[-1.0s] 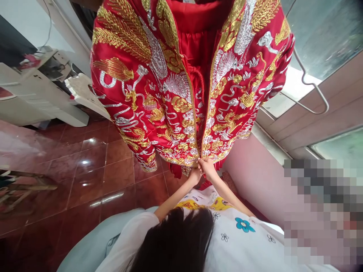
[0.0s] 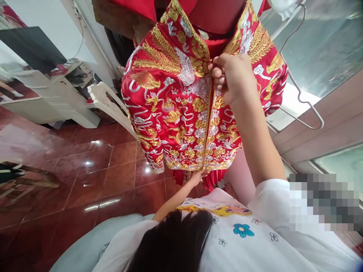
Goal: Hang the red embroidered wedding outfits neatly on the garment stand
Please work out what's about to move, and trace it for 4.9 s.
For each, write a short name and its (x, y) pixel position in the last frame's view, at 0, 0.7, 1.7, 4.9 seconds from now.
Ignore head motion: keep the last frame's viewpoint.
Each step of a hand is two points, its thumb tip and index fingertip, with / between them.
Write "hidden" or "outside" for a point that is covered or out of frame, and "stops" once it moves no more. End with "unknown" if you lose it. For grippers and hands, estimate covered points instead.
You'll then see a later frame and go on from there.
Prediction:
red embroidered wedding jacket: (204, 106) (204, 103) (219, 106) (207, 107)
left hand: (205, 167)/(207, 169) (153, 130)/(151, 117) (141, 75)/(143, 95) (146, 88)/(137, 65)
right hand: (214, 66)/(212, 72) (242, 11)/(249, 2) outside unknown

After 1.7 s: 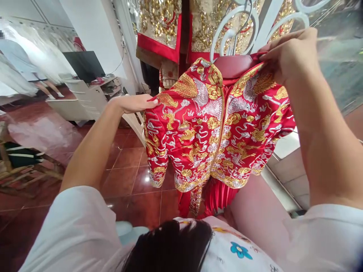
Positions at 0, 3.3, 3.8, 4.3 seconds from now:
red embroidered wedding jacket: (218, 128) (209, 127) (208, 132) (210, 133)
white wire hanger: hidden hidden (248, 99) (240, 87)
left hand: (161, 99)/(159, 112) (163, 108)/(160, 91) (163, 102)/(163, 92) (152, 92)/(165, 91)

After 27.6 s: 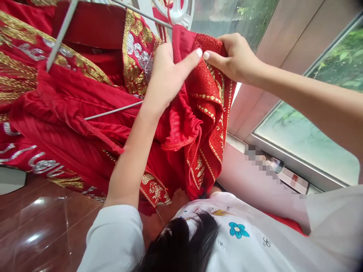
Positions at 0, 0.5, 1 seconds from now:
red skirt with gold-trimmed panels: (164, 132) (151, 129) (153, 128)
right hand: (199, 60)/(223, 60) (209, 29)/(227, 56) (221, 44)/(224, 53)

